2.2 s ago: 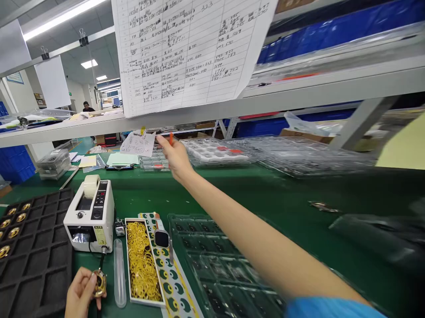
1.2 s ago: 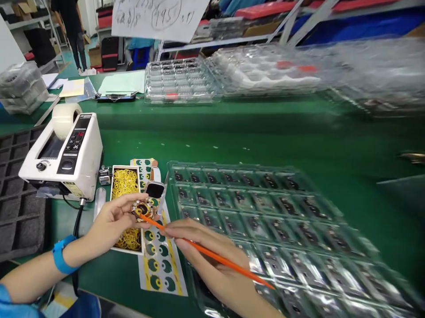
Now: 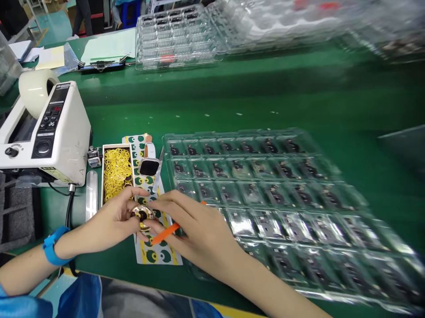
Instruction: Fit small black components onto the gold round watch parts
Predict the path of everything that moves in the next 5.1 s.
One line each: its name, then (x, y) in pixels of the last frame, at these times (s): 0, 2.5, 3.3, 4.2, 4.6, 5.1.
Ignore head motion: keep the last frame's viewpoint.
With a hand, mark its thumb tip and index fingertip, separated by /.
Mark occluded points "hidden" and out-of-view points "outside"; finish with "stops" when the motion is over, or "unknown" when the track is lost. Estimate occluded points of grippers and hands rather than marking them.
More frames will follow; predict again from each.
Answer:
orange plastic stick: (174, 228) (208, 259) (174, 220) (278, 136) (229, 156) (183, 235)
gold round watch part: (141, 215) (138, 199) (135, 197) (117, 178) (124, 189) (139, 204)
small black component: hidden hidden hidden (266, 143) (194, 169) (139, 221)
left hand: (143, 224)/(153, 197) (139, 208)/(148, 187) (130, 202)/(139, 180) (120, 185)/(120, 165) (138, 201)/(139, 181) (147, 209)/(139, 218)
right hand: (151, 216)/(148, 209) (178, 213)/(161, 212) (148, 207)/(154, 220) (254, 141)/(272, 150) (193, 163)/(200, 161) (165, 216)/(144, 218)

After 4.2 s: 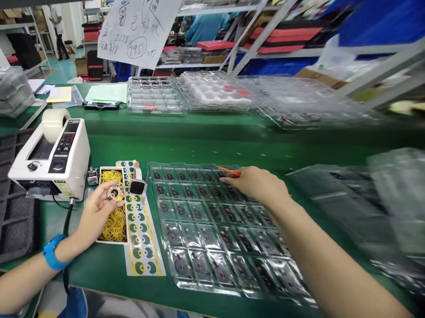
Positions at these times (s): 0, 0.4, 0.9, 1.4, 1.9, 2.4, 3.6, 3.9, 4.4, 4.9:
orange plastic stick: (229, 171) (194, 181) (164, 236) (171, 234) (185, 207) (167, 209) (152, 208) (168, 178) outside outside
gold round watch part: (116, 193) (121, 201) (133, 213) (135, 220) (133, 208) (137, 211) (133, 215) (125, 210) (126, 212) (129, 216)
small black component: (222, 176) (172, 190) (132, 226) (133, 231) (148, 202) (138, 211) (133, 213) (125, 210) (126, 212) (129, 216)
left hand: (118, 198)/(118, 183) (132, 210)/(132, 195) (139, 215)/(132, 225) (136, 223)/(136, 226) (135, 216)/(138, 195) (136, 220)/(141, 198) (141, 214)/(137, 208) (134, 208)/(129, 203) (135, 211)/(128, 203) (135, 212)/(130, 207)
right hand: (215, 174)/(227, 181) (171, 185)/(177, 185) (151, 222)/(136, 224) (157, 238)/(136, 231) (154, 200)/(155, 209) (144, 208)/(144, 217) (136, 208)/(143, 219) (144, 178)/(146, 173) outside/(143, 15) outside

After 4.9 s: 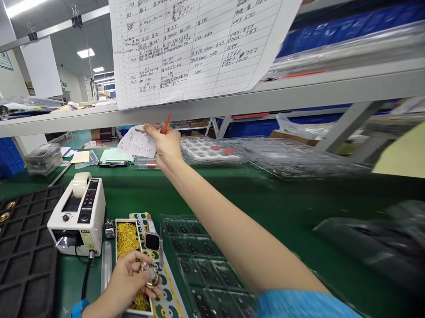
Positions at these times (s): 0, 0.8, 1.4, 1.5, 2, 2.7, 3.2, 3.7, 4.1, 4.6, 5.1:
orange plastic stick: (167, 124) (194, 204) (181, 143) (183, 139) (220, 256) (214, 306) (195, 304) (183, 295) (182, 297) (180, 298) (186, 303)
gold round watch part: (151, 274) (148, 271) (148, 273) (148, 273) (145, 265) (149, 266) (154, 273) (153, 281) (152, 283) (150, 278) (150, 288)
small black component: (151, 274) (148, 271) (148, 273) (148, 273) (145, 265) (149, 266) (154, 273) hidden hidden hidden hidden
left hand: (155, 267)/(151, 265) (154, 265)/(148, 261) (154, 266)/(149, 262) (155, 269)/(149, 264) (151, 262)/(149, 260) (157, 265)/(153, 265) (162, 269)/(145, 268) (161, 285)/(157, 273) (159, 289)/(158, 277) (159, 271)/(147, 276) (161, 284)/(148, 282)
right hand: (142, 124)/(149, 130) (172, 202)/(181, 214) (168, 141)/(150, 123) (170, 139)/(153, 119) (194, 235)/(180, 249) (193, 272)/(173, 273) (169, 280)/(161, 276) (163, 281)/(158, 277) (162, 281)/(158, 281) (161, 278)/(160, 278) (160, 280)/(161, 292)

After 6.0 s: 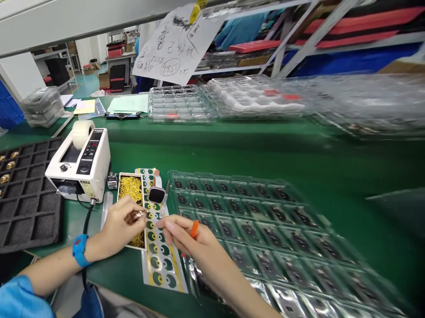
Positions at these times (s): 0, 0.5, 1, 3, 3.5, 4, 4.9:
orange plastic stick: (195, 230) (198, 230) (201, 230) hidden hidden (213, 234) (191, 243)
gold round watch part: (138, 216) (150, 220) (164, 225) hidden hidden (215, 160) (215, 160)
gold round watch part: (4, 178) (4, 178) (4, 178) (4, 178) outside (116, 218) (143, 200)
left hand: (144, 214)/(148, 218) (75, 203)/(89, 204) (81, 186)/(85, 194) (102, 225)/(104, 208) (3, 190)/(1, 187) (124, 204)/(127, 195) (145, 210)/(147, 196)

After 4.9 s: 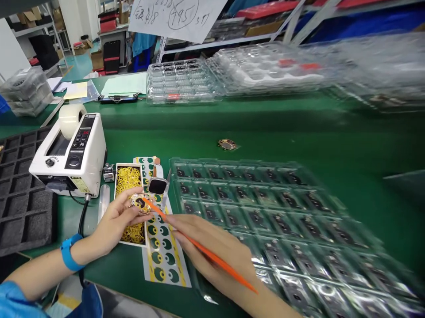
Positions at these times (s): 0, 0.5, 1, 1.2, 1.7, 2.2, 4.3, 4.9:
orange plastic stick: (198, 245) (187, 254) (227, 233) (221, 250) (169, 230) (182, 235) hidden (194, 219)
gold round watch part: (140, 204) (142, 210) (138, 219) (137, 220) (146, 220) (137, 205) (147, 215) (155, 218)
left hand: (143, 206)/(144, 190) (147, 210)/(149, 197) (154, 221)/(148, 212) (151, 223)/(145, 214) (145, 232)/(158, 207) (137, 215)/(142, 192) (152, 223)/(161, 200) (152, 229)/(163, 203)
right hand: (175, 230)/(158, 218) (175, 238)/(152, 228) (207, 217)/(181, 213) (194, 230)/(173, 227) (158, 217)/(155, 219) (155, 224)/(160, 237) unknown

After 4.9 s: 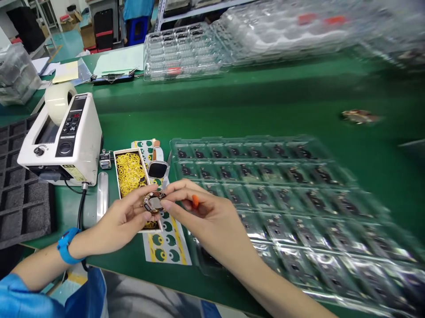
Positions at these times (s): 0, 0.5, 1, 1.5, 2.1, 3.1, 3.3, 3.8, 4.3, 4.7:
orange plastic stick: (195, 201) (185, 201) (175, 200) (177, 213) (183, 220) (178, 219) (175, 218) (177, 216) stops
gold round watch part: (153, 203) (152, 202) (149, 203) (149, 207) (147, 211) (146, 208) (145, 209) (144, 209) (145, 208) (147, 209)
left hand: (151, 214)/(162, 187) (153, 213)/(161, 189) (155, 201)/(154, 192) (142, 201)/(149, 204) (159, 206)/(143, 202) (153, 208)/(157, 196) (150, 208)/(158, 198) (153, 208)/(157, 196) (155, 207)/(158, 197) (151, 208)/(157, 197)
right hand: (164, 200)/(165, 211) (161, 198)/(161, 208) (157, 196)/(158, 195) (162, 203)/(154, 210) (159, 205)/(153, 201) (163, 208)/(147, 207) (162, 207)/(147, 208) (161, 209)/(149, 206) (161, 207)/(149, 203) (159, 207)/(151, 203)

